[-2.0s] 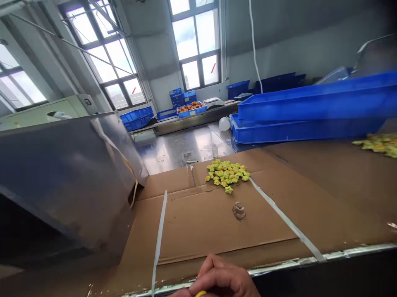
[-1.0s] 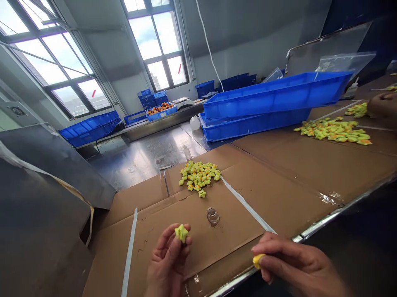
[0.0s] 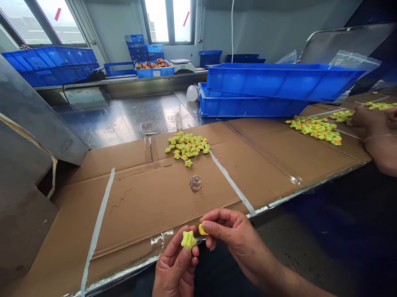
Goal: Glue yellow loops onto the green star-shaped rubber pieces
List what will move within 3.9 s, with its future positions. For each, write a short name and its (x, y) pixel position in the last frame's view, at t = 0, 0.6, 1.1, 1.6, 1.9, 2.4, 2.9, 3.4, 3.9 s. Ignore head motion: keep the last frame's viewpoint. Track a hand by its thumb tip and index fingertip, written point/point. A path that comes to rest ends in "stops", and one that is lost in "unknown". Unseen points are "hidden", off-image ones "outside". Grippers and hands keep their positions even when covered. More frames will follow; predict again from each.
green rubber star: (189, 240) (186, 246) (184, 251) (179, 255) (177, 252) (168, 258) (159, 263) (152, 267) (150, 268)
yellow loop: (203, 229) (201, 238) (199, 241) (198, 242) (197, 242) (206, 182) (195, 179) stops
left hand: (197, 248)/(184, 228) (195, 255)/(184, 237) (196, 257)/(187, 237) (197, 258)/(183, 240) (190, 252)/(187, 235) unknown
right hand: (202, 223)/(200, 225) (199, 228)/(198, 232) (198, 232)/(197, 236) (196, 232)/(196, 236) (196, 234)/(196, 237) (204, 182)/(204, 182) (195, 175)/(193, 179) stops

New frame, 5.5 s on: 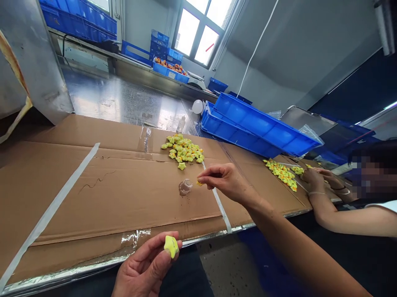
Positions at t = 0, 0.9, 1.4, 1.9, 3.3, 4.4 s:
green rubber star: (171, 246) (173, 243) (173, 243) (175, 249) hidden (163, 254)
yellow loop: (199, 181) (181, 235) (178, 234) (177, 240) (180, 248) (176, 244)
left hand: (174, 244)/(170, 231) (178, 250)/(162, 237) (181, 250)/(164, 239) (182, 257)/(167, 245) unknown
right hand: (199, 179)/(198, 181) (182, 230)/(179, 231) (178, 231)/(176, 233) (178, 237)/(174, 240) (197, 253)/(193, 232) outside/(182, 264)

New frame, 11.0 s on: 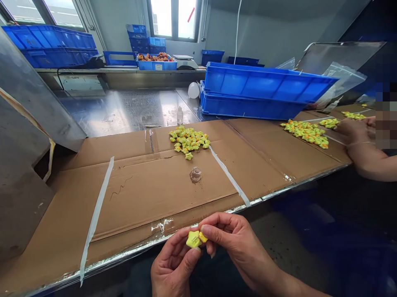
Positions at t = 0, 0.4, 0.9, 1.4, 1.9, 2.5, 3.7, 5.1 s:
green rubber star: (194, 240) (195, 239) (187, 234) (180, 230) (174, 226) (175, 227) (176, 225) (179, 226)
yellow loop: (203, 237) (202, 237) (209, 209) (199, 169) (197, 169) (196, 170) (200, 168) (201, 176)
right hand: (201, 225)/(198, 231) (200, 226)/(198, 232) (209, 199)/(206, 201) (200, 165)/(197, 166) (197, 165)/(195, 168) (197, 167)/(194, 169) (201, 164)/(198, 167) (200, 172)/(200, 174)

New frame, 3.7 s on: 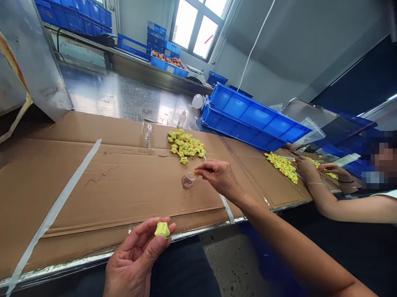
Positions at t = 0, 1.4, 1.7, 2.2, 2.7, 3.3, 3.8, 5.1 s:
green rubber star: (163, 230) (169, 231) (172, 238) (174, 245) (173, 247) (175, 247) (174, 251) (175, 258)
yellow loop: (196, 174) (204, 181) (191, 221) (182, 238) (179, 240) stops
left hand: (164, 229)/(161, 218) (174, 232)/(165, 220) (171, 238)/(170, 222) (170, 246)/(174, 228) (168, 245)/(174, 230) (169, 244)/(176, 231) (171, 245)/(176, 235) (178, 256)/(182, 249)
right hand: (197, 170)/(195, 172) (205, 176)/(204, 178) (192, 213)/(190, 215) (186, 234)/(180, 235) (182, 235)/(176, 236) (178, 235)/(173, 235) (176, 239)/(171, 238) (193, 238)/(186, 230)

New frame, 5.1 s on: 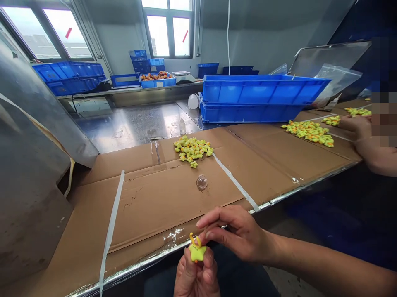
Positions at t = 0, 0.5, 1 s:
left hand: (199, 251)/(203, 245) (200, 250)/(205, 248) (207, 256)/(195, 237)
right hand: (206, 234)/(198, 229) (212, 240)/(205, 234) (223, 228)/(213, 220)

